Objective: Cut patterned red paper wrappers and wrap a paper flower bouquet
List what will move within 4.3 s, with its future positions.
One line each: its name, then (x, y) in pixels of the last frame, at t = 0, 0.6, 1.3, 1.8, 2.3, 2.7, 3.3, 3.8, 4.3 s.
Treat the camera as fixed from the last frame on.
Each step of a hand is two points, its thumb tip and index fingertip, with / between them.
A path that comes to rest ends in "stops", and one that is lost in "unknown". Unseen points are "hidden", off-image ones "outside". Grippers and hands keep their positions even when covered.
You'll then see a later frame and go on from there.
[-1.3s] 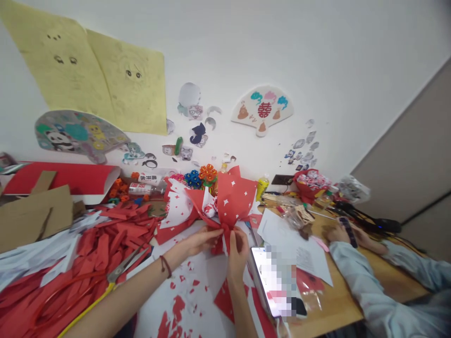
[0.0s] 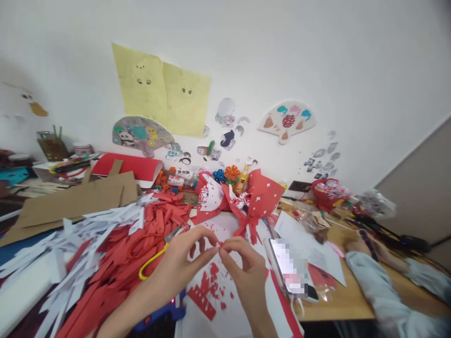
blue hot glue gun: (168, 310) (168, 310) (168, 310) (168, 310) (168, 310) (168, 310) (167, 300) (166, 292) (166, 288)
left hand: (217, 247)/(216, 246) (217, 233)/(216, 237) (211, 228)/(211, 230) (156, 308)/(169, 288) (150, 310)/(165, 294) (153, 313)/(161, 297) unknown
right hand: (222, 249)/(222, 254) (221, 239)/(220, 242) (227, 230)/(225, 231) (235, 235)/(234, 237) (193, 245)/(192, 248) (193, 246)/(192, 249) (229, 228)/(228, 230) (255, 228)/(254, 228) (244, 231)/(244, 231)

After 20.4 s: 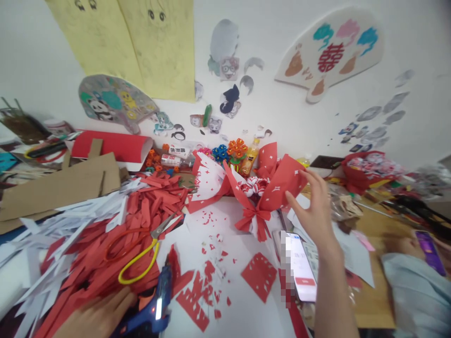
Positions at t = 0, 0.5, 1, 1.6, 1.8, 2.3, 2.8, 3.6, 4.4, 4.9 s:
blue hot glue gun: (157, 305) (157, 305) (157, 305) (131, 326) (128, 331) (154, 313) (153, 308) outside outside outside
small red paper scrap: (173, 261) (173, 261) (173, 261) (173, 261) (173, 261) (173, 261) (175, 260) (108, 296) outside hidden
left hand: (121, 329)/(136, 296) (136, 322)/(140, 308) (132, 327)/(139, 309) outside/(115, 326) outside/(111, 331) outside/(137, 315) (130, 335)/(138, 310) outside unknown
right hand: (289, 192)/(301, 171) (282, 194)/(297, 173) (277, 200)/(293, 178) (191, 280)/(185, 272) (173, 265)/(171, 255) (173, 240)/(169, 239) (167, 247)/(167, 246) (83, 283)/(101, 269) outside outside

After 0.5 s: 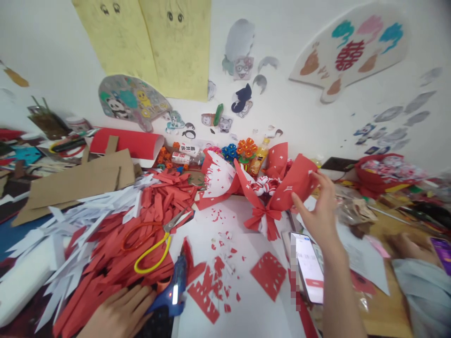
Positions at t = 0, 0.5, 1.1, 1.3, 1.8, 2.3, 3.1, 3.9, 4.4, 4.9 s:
blue hot glue gun: (175, 289) (175, 289) (147, 314) (144, 319) (167, 304) (167, 298) outside outside outside outside
small red paper scrap: (187, 253) (187, 253) (187, 253) (187, 253) (187, 253) (187, 253) (132, 281) outside hidden hidden
left hand: (153, 308)/(156, 296) (148, 313)/(154, 297) (129, 337)/(133, 310) outside/(130, 314) (147, 325)/(153, 303) (148, 320)/(154, 298) outside unknown
right hand: (296, 194)/(313, 173) (291, 199)/(308, 178) (205, 273)/(198, 265) (185, 258)/(184, 249) (185, 234)/(181, 233) (179, 240)/(179, 239) (111, 267)/(124, 255) outside outside outside

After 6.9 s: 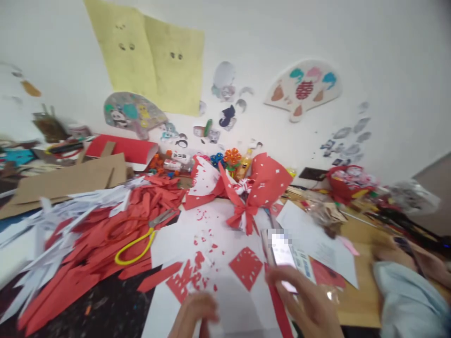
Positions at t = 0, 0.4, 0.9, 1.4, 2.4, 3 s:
left hand: (217, 268)/(220, 256) (255, 188)/(256, 187) (260, 186)/(262, 186) stops

